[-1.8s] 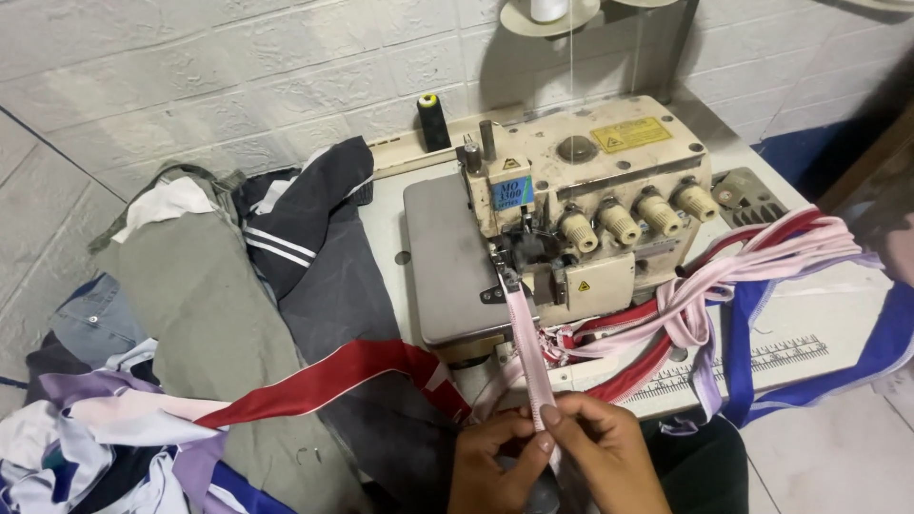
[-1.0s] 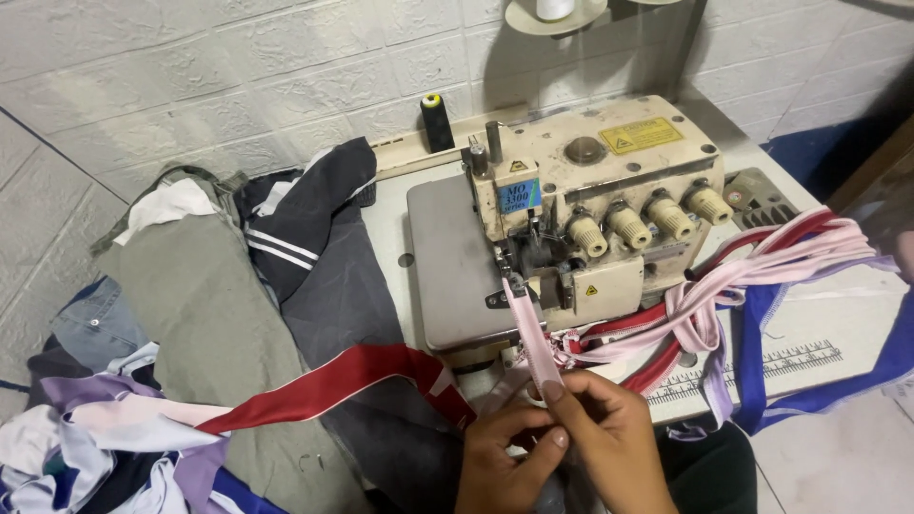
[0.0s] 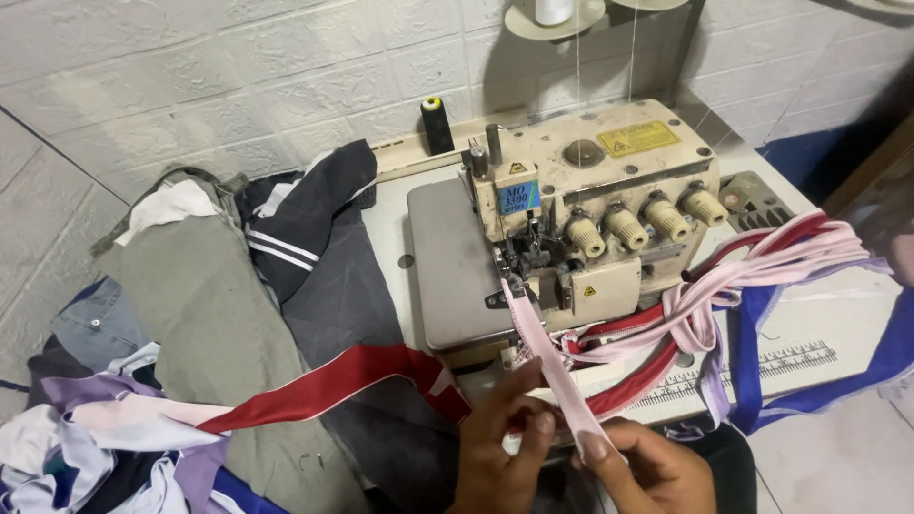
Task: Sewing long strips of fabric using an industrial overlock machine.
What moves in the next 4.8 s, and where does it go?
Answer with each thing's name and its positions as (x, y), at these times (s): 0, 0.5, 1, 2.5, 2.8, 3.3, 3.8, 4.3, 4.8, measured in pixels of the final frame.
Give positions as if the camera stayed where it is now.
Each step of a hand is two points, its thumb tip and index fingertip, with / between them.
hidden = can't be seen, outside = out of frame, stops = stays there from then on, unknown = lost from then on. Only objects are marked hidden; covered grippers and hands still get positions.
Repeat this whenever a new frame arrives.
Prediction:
light pink fabric strip: (541, 354) (541, 355) (530, 345) (538, 349) (537, 347) (526, 334) (526, 330) (534, 321) (531, 311)
left hand: (548, 416)/(538, 366) (551, 430)/(555, 382) (553, 428)/(554, 380) (582, 466)/(583, 395) (578, 461)/(583, 401) (559, 433)/(556, 372) (552, 414)/(546, 352) (484, 374)/(485, 363) (448, 182)/(458, 161)
right hand: (583, 439)/(577, 455) (566, 482)/(559, 500) (554, 468)/(544, 484) (574, 426)/(563, 432) (568, 424)/(558, 433) (543, 392)/(535, 407) (580, 377)/(568, 388) (570, 376)/(560, 387) (531, 340)/(520, 374)

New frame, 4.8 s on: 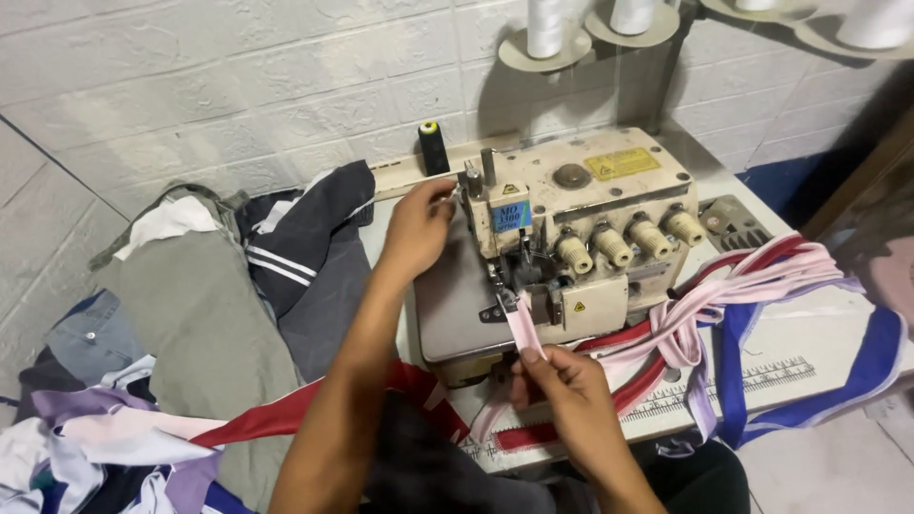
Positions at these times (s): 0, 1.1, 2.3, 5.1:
light pink fabric strip: (524, 326) (459, 188) (343, 285) hidden
left hand: (446, 202)/(456, 183) (439, 167)/(444, 168) (286, 285)/(289, 287) unknown
right hand: (524, 354)/(514, 387) (511, 383)/(506, 392) (511, 396)/(499, 399) unknown

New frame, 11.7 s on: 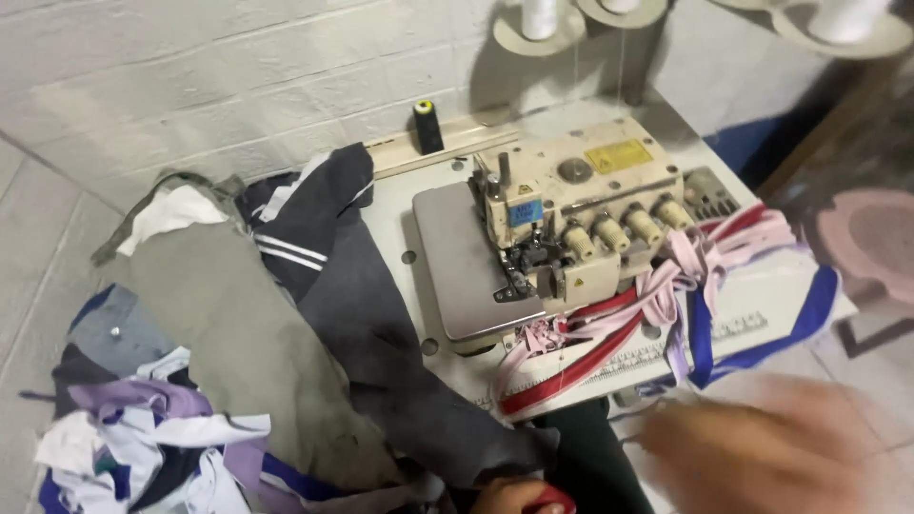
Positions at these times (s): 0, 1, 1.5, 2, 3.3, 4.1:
red fabric strip with white edging: (551, 501) (533, 421) (569, 396) (532, 381) (519, 347) (525, 351)
left hand: (558, 504)/(568, 497) (514, 357)/(515, 351) (524, 349)/(532, 335) (511, 311)/(497, 314) (494, 281)/(489, 273) (499, 275)/(486, 268)
right hand: (637, 402)/(614, 402) (583, 450)/(578, 382) (570, 366)/(567, 364) (542, 375)/(540, 375) (528, 366)/(511, 375) (549, 387)/(527, 377)

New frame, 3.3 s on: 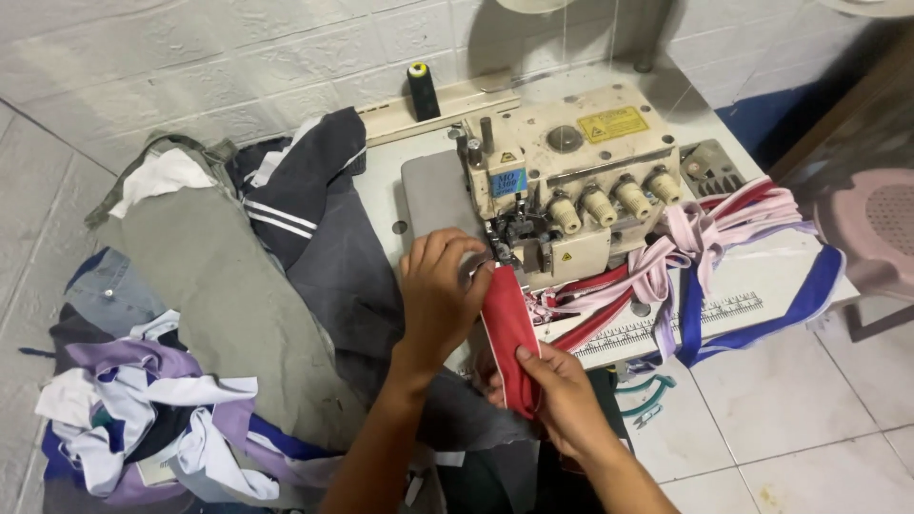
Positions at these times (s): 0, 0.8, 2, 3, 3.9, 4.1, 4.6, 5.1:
red fabric strip with white edging: (510, 331) (516, 336) (514, 338) (522, 347) (511, 348) (511, 341) (507, 319) (506, 309)
left hand: (486, 263)/(481, 254) (491, 257)/(479, 249) (485, 249)/(464, 243) (503, 297)/(497, 278) (488, 266)/(482, 245) (485, 253)/(478, 230) (464, 212)/(463, 185) (455, 175)/(452, 157)
right hand: (518, 351)/(501, 359) (539, 372)/(518, 361) (539, 387)/(523, 393) (540, 407)/(521, 418) (529, 408)/(510, 417) (529, 396)/(512, 409) (523, 372)/(506, 369) (519, 358)/(500, 364)

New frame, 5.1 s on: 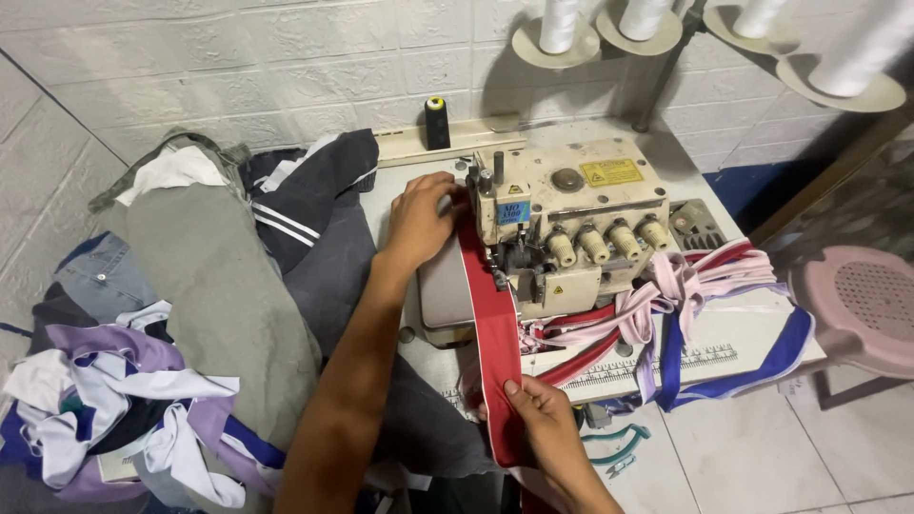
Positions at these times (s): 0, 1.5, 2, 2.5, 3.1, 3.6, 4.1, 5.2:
red fabric strip with white edging: (497, 336) (494, 354) (499, 350) (497, 346) (496, 342) (496, 327) (492, 307) (490, 340)
left hand: (462, 203)/(461, 187) (489, 304)/(484, 268) (490, 307)/(484, 270) (491, 305)/(484, 267) (489, 304)/(482, 263) (486, 284)/(482, 253) (475, 253)/(480, 212) (488, 311)/(485, 279)
right hand: (506, 383)/(487, 388) (506, 446)/(503, 417) (512, 389)/(496, 398) (512, 423)/(486, 419) (510, 422)/(480, 417) (512, 404)/(488, 408) (503, 377)/(491, 390) (482, 465)/(477, 460)

